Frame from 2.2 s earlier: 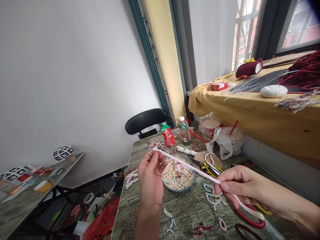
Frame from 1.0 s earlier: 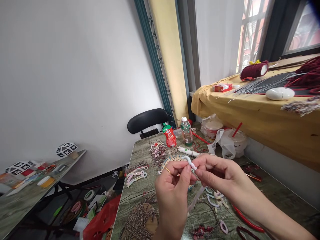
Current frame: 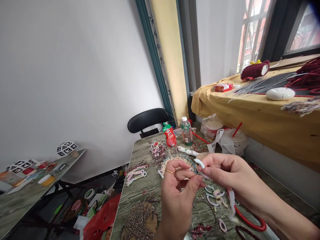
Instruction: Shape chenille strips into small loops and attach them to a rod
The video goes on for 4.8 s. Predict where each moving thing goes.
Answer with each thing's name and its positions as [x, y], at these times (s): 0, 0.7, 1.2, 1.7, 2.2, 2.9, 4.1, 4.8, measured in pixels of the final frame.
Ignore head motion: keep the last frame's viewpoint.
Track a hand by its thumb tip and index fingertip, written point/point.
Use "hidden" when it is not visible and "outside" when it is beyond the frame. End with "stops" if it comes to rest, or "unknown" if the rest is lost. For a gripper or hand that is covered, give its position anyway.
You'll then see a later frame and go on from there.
pastel pink and blue chenille strip: [202, 165] [205, 173] [205, 180] [206, 190] [210, 199] [209, 200] [205, 182] [207, 175]
left hand: [200, 172]/[187, 168] [193, 171]/[189, 154] [195, 184]/[201, 168] [201, 191]/[205, 192] [217, 209]/[209, 201] [220, 211]/[207, 192] [198, 176]/[200, 180] [199, 179]/[201, 185]
right hand: [199, 167]/[200, 175] [203, 164]/[200, 171] [205, 184]/[211, 197] [204, 191]/[212, 202] [206, 204]/[219, 214] [206, 203]/[217, 211] [207, 185]/[218, 200] [212, 167]/[223, 178]

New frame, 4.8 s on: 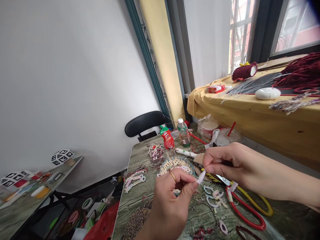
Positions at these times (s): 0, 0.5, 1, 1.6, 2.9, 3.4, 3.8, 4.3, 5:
pastel pink and blue chenille strip: [202, 177] [192, 174] [194, 174] [208, 193] [206, 200] [200, 186] [197, 182] [190, 175] [195, 179]
left hand: [193, 182]/[196, 187] [183, 176]/[188, 175] [191, 177]/[192, 168] [195, 183]/[199, 184] [198, 191]/[200, 188] [197, 186]/[202, 181] [193, 187]/[196, 176] [184, 181]/[187, 187] [194, 180]/[197, 178]
right hand: [206, 168]/[217, 178] [192, 174]/[198, 186] [196, 173]/[197, 182] [202, 179]/[195, 180] unknown

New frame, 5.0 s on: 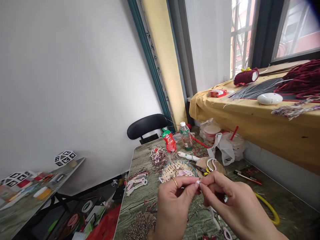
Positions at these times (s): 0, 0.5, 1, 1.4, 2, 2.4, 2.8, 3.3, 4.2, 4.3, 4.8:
pastel pink and blue chenille strip: [198, 183] [202, 195] [210, 216] [210, 222] [196, 202] [198, 192] [194, 188] [192, 185] [206, 203] stops
left hand: [197, 183]/[201, 182] [193, 192]/[200, 193] [199, 202]/[206, 206] [201, 207]/[207, 210] [194, 198]/[198, 198] [193, 198]/[195, 184] [189, 190]/[191, 185] [187, 189]/[186, 191] [192, 193]/[197, 193] [195, 193]/[199, 194] [197, 194]/[200, 195]
right hand: [199, 186]/[201, 194] [202, 200]/[195, 197] [203, 207]/[204, 211] [205, 211]/[207, 211] [209, 179]/[196, 172] [200, 189]/[205, 201] [200, 186]/[199, 197] [191, 185]/[197, 194] [200, 186]/[195, 188] [198, 193]/[195, 197] [200, 195]/[203, 204]

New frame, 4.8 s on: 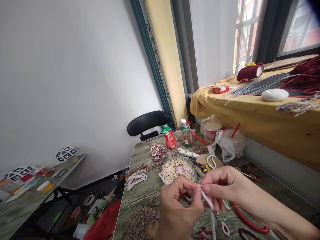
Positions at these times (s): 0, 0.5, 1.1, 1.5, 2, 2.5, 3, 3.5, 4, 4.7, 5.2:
pastel pink and blue chenille strip: [207, 200] [207, 201] [201, 205] [201, 199] [195, 206] [195, 188] [192, 181] [198, 185] [209, 200] [210, 202] [205, 210]
left hand: [197, 190]/[200, 192] [201, 193]/[201, 191] [202, 192]/[200, 194] [201, 188]/[198, 192] [200, 190]/[195, 190] [201, 191]/[192, 182] [192, 181]/[186, 183] [198, 185]/[198, 182] [196, 189]/[198, 188] [202, 191]/[198, 192] [206, 191]/[199, 194]
right hand: [200, 192]/[203, 201] [196, 189]/[201, 195] [200, 192]/[204, 191] [202, 180]/[204, 182] [201, 195]/[186, 190] [197, 179]/[201, 195] [196, 187]/[193, 184] [197, 187]/[201, 195] [202, 187]/[197, 190] [196, 192]/[204, 197] [197, 196]/[204, 198]

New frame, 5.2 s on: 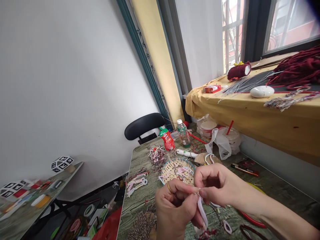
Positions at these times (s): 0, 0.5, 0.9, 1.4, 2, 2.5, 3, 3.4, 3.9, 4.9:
pastel pink and blue chenille strip: [202, 209] [199, 204] [206, 183] [203, 198] [194, 189] [189, 183] [191, 186] [192, 184] [199, 200] [208, 188]
left hand: [202, 190]/[195, 194] [201, 193]/[194, 195] [200, 196]/[193, 199] [202, 198]/[195, 197] [193, 192]/[192, 197] [185, 179]/[186, 185] [182, 177]/[189, 180] [190, 185]/[193, 186] [194, 186]/[195, 187] [194, 191]/[193, 192]
right hand: [194, 196]/[201, 198] [195, 185]/[191, 186] [210, 171]/[205, 170] [197, 200]/[190, 205] [197, 178]/[207, 191] [192, 182]/[190, 183] [194, 182]/[202, 193] [195, 186]/[201, 198] [192, 188]/[191, 193] [214, 168]/[206, 168]

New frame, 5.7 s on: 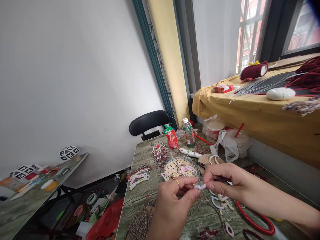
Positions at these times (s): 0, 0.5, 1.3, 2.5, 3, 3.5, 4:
pastel pink and blue chenille strip: [201, 187] [194, 181] [199, 180] [216, 207] [217, 213] [221, 213] [217, 206]
left hand: [198, 191]/[200, 184] [192, 179]/[195, 186] [198, 179]/[202, 181] [213, 196]/[213, 196] [217, 204]/[216, 202] [219, 201]/[220, 201] [220, 205]/[221, 206]
right hand: [205, 183]/[209, 192] [201, 180]/[201, 186] [199, 183]/[204, 194] [209, 193]/[218, 206] [211, 199]/[221, 212] [210, 199]/[214, 203] [209, 179]/[212, 183]

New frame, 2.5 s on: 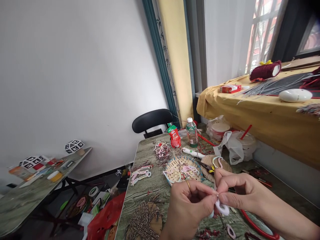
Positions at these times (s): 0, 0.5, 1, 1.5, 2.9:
pastel pink and blue chenille strip: [221, 208] [223, 214] [227, 214] [222, 208] [198, 184]
left hand: [219, 197]/[218, 197] [223, 205]/[222, 203] [226, 203]/[226, 202] [226, 206]/[227, 207] [193, 185]/[199, 188]
right hand: [215, 194]/[224, 208] [216, 200]/[226, 214] [215, 199]/[220, 204] [214, 180]/[216, 184] [199, 180]/[203, 189]

